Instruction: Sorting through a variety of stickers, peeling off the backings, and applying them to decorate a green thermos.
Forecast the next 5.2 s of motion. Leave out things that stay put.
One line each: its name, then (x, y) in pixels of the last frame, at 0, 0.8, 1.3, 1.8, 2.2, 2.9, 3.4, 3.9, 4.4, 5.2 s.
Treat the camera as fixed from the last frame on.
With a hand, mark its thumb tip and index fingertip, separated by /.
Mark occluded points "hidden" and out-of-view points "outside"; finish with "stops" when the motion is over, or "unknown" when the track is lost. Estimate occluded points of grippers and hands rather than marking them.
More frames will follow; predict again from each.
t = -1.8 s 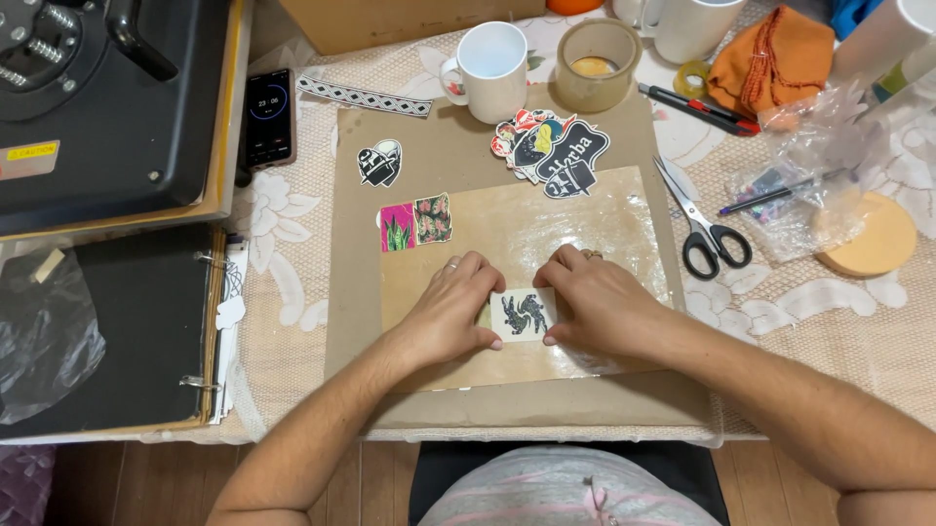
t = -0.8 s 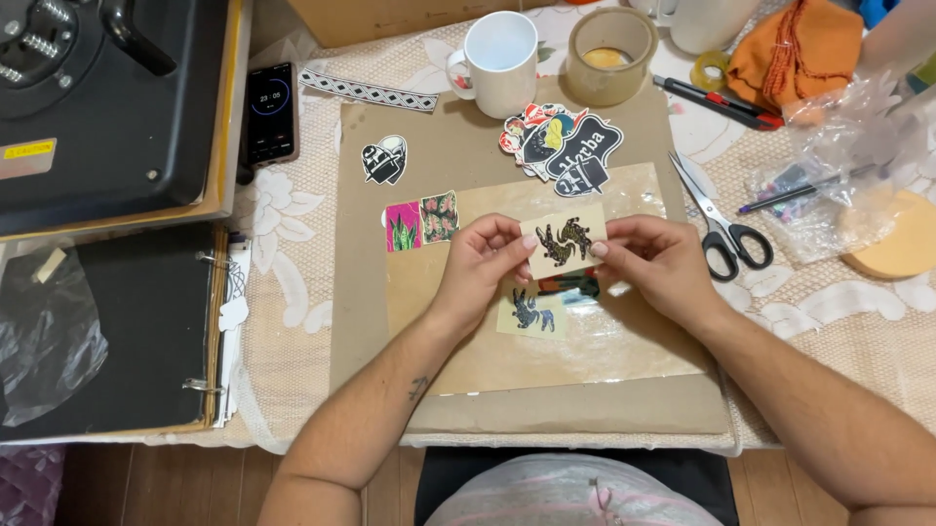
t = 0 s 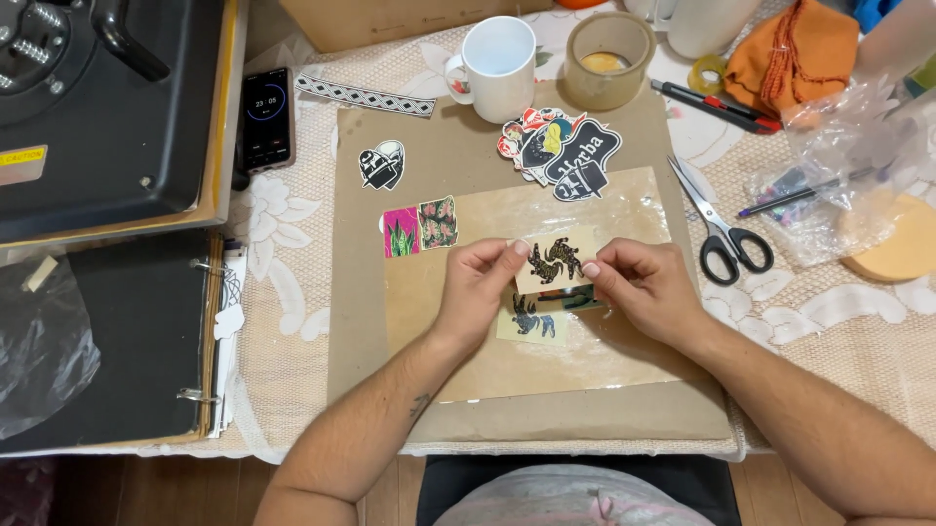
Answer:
cream sticker with black animal design: (556, 260) (569, 298) (566, 277) (556, 302) (566, 302) (577, 312) (573, 268) (576, 276) (580, 272) (584, 269)
left hand: (527, 245)/(527, 266) (529, 302)/(530, 310) (405, 168)/(375, 150) (550, 311)/(563, 313) (541, 297)/(547, 306) (551, 292)/(554, 308) (539, 312)/(530, 280) (529, 387)/(543, 316) (537, 367)/(549, 294) (392, 185)/(380, 145)
right hand: (585, 264)/(589, 281) (616, 278)/(617, 292) (618, 269)/(620, 279) (618, 332)/(603, 320) (598, 331)/(584, 323) (601, 325)/(582, 313) (590, 259)/(592, 220) (589, 264)/(591, 231) (597, 269)/(609, 236) (634, 230)/(637, 220)

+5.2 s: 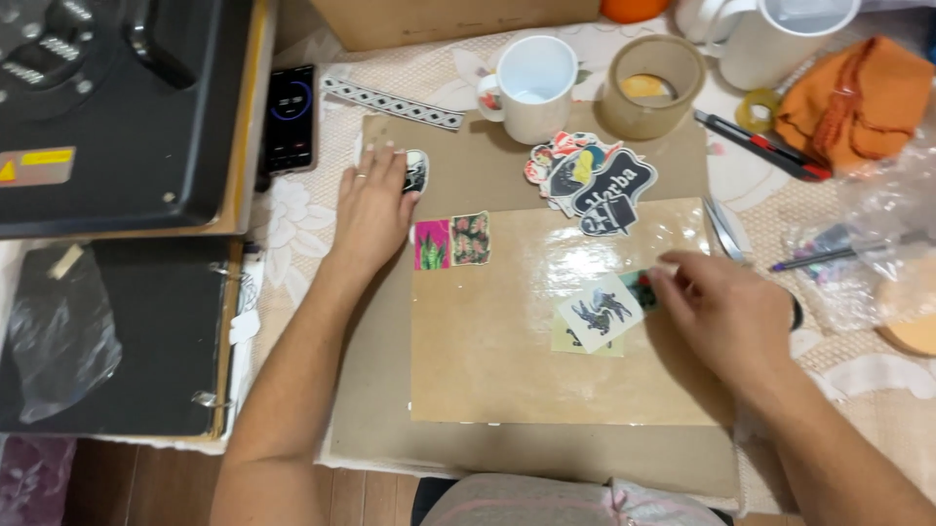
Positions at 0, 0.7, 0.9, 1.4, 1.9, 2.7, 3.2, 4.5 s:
dark floral rectangular sticker: (469, 238) (474, 239) (474, 241) (479, 247) (480, 252) (482, 249) (490, 251) (463, 251)
orange cloth: (854, 105) (854, 105) (854, 105) (854, 105) (854, 105) (854, 105) (809, 97) hidden
left hand: (411, 195)/(402, 154) (471, 267)/(483, 194) (469, 265)/(484, 203) (469, 263)/(482, 230) (475, 224)/(484, 217) (479, 218)/(488, 210) (481, 250)/(489, 247) (186, 391)/(95, 375)
right hand: (657, 271)/(661, 259) (693, 289)/(710, 265) (681, 285)/(701, 258) (709, 257)/(716, 242) (757, 233)/(741, 238) (780, 171)/(767, 175) (858, 61)/(874, 49) (382, 304)/(398, 304)

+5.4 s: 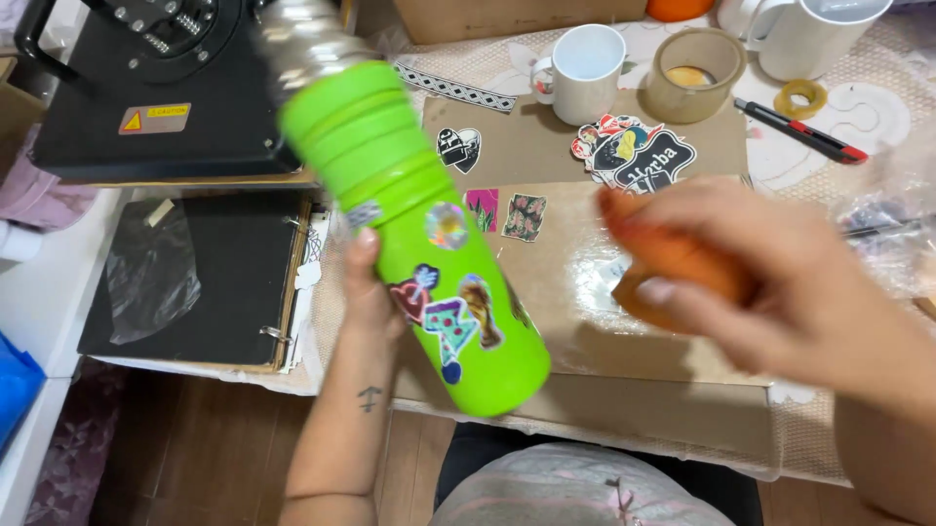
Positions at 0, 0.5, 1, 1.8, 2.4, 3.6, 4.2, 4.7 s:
orange cloth: (680, 263) (588, 247) (664, 228) (672, 307) (707, 320) (836, 205) stops
green thermos: (409, 219) (536, 256) (554, 256) (519, 182) (497, 178) (347, 206) (345, 188) (345, 188)
small black sticker with white letter: (456, 149) (456, 149) (456, 149) (456, 149) hidden (454, 152) (502, 145) (582, 233)
left hand: (374, 237)/(402, 193) (467, 201)/(561, 191) (509, 218)/(581, 214) (523, 150)/(520, 133) (495, 197)/(483, 132) (402, 266)/(366, 213) (449, 393)/(372, 368) (594, 231)/(589, 219)
right hand: (659, 287)/(637, 220) (597, 266)/(562, 225) (654, 250)/(650, 205) (604, 336)/(565, 319) (643, 379)/(596, 363) (446, 158)/(450, 136) (512, 148)/(517, 145) (595, 247)/(601, 224)

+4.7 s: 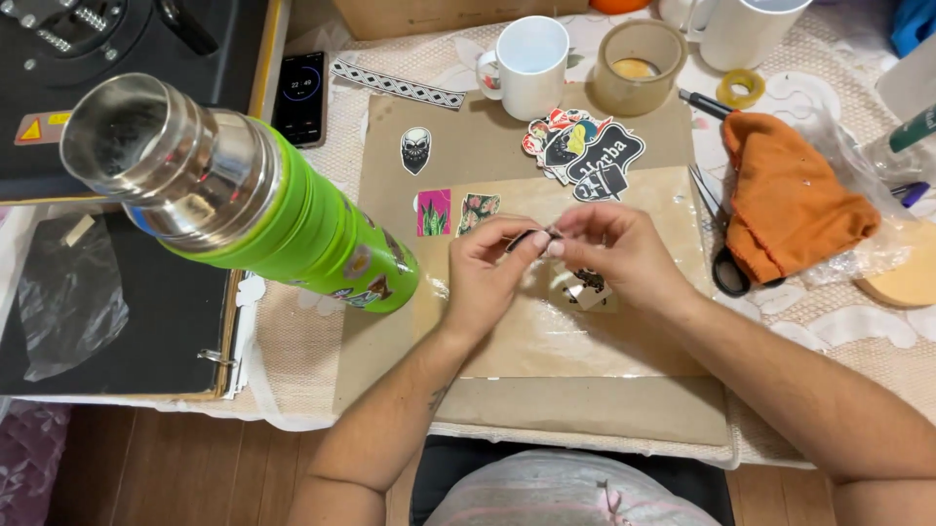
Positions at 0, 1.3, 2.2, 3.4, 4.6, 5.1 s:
green thermos: (271, 205) (271, 205) (271, 205) (279, 208) (470, 265) (476, 260)
small black sticker with white letter: (535, 238) (526, 242) (529, 248) (475, 202) hidden hidden
left hand: (546, 236)/(541, 223) (527, 251)/(527, 218) (532, 255)/(524, 216) (375, 259)/(294, 197) (468, 282)/(489, 233) (469, 281)/(487, 223)
right hand: (549, 251)/(555, 228) (543, 218)/(534, 223) (545, 223)/(533, 226) (458, 245)/(450, 240) (538, 274)/(518, 282) (533, 280)/(516, 286)

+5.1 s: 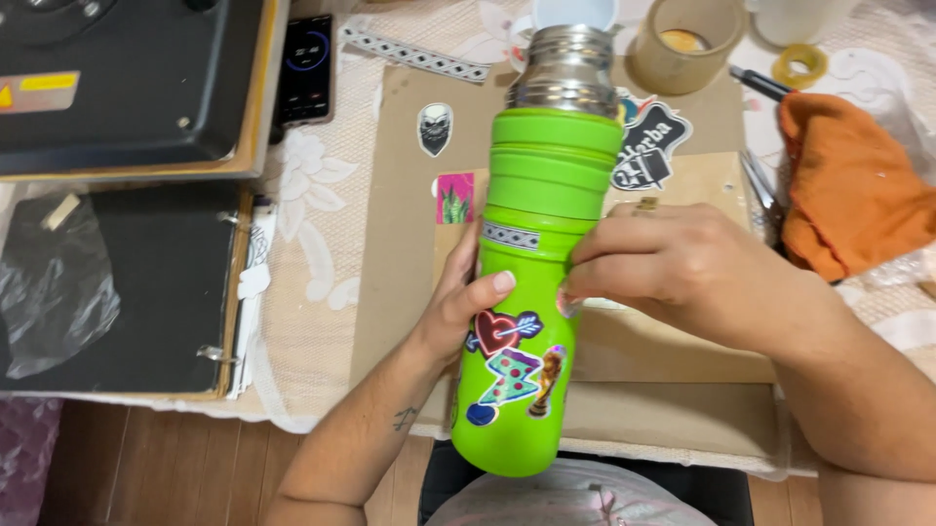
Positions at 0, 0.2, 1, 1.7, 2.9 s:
green thermos: (535, 263) (532, 264) (535, 261) (502, 240) (503, 237)
red and black utility knife: (762, 85) (762, 85) (778, 27) (598, 294) (595, 297)
left hand: (510, 282)/(523, 213) (505, 275)/(520, 213) (496, 268)/(548, 236) (472, 297)/(496, 220) (482, 305)/(494, 217)
right hand: (591, 283)/(567, 289) (579, 277)/(565, 285) (779, 40)/(794, 20) (597, 319)/(610, 304) (565, 330)/(626, 314)

